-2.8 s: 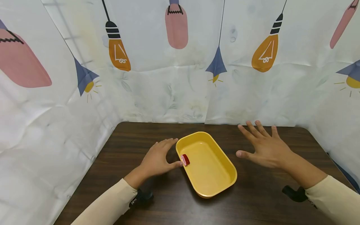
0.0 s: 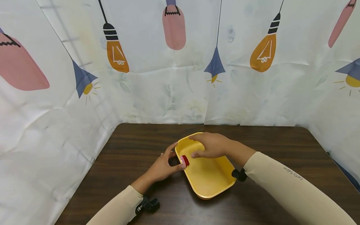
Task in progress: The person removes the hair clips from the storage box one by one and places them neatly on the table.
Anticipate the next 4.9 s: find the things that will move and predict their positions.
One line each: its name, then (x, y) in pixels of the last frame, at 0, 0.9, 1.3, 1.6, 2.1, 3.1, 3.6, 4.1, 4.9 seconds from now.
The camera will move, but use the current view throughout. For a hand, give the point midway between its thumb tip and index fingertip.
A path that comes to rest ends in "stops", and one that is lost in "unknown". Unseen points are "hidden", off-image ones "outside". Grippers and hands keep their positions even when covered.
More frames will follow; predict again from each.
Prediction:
pink hair clip: (183, 162) (183, 162) (183, 162) (183, 162) (183, 162) (183, 162) (185, 160) (186, 153) (189, 147)
right hand: (184, 148) (178, 155) (177, 158) (177, 160) (177, 164) (177, 166) (178, 164) (180, 156) (182, 150)

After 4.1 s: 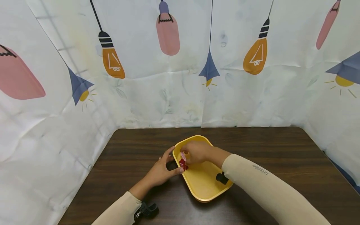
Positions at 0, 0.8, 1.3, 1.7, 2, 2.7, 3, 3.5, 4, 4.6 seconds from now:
pink hair clip: (183, 156) (186, 150) (190, 145) (193, 145) (196, 144) (204, 142) (208, 142) (214, 141) (220, 139) (227, 142)
right hand: (177, 160) (179, 153) (184, 149) (187, 148) (190, 147) (198, 145) (201, 145) (208, 143) (215, 142) (222, 144)

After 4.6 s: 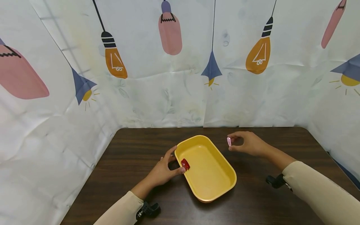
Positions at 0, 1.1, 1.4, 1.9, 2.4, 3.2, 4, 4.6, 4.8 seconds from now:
pink hair clip: (229, 142) (237, 148) (239, 150) (240, 153) (240, 155) stops
right hand: (224, 144) (233, 150) (234, 152) (235, 155) (235, 157) (235, 158) (233, 152) (223, 144) (220, 143)

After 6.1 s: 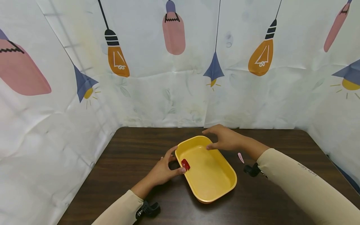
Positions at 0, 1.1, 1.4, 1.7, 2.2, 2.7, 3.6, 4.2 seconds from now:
right hand: (199, 142) (184, 150) (182, 153) (180, 156) (179, 161) (180, 166) stops

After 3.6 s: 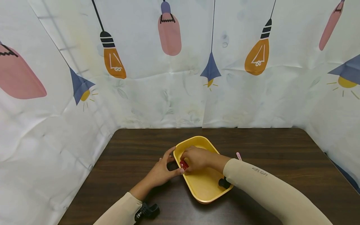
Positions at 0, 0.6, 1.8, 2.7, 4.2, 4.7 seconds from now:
red hair clip: (184, 164) (184, 164) (187, 153) (197, 145) (223, 141) (231, 142)
right hand: (177, 169) (176, 168) (179, 158) (189, 149) (215, 143) (224, 144)

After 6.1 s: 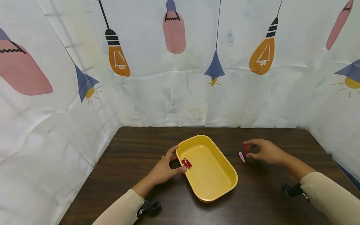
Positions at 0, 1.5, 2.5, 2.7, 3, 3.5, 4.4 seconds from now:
red hair clip: (247, 149) (245, 155) stops
right hand: (242, 150) (239, 157) (240, 151) (239, 147) (234, 144) (224, 142) (208, 142)

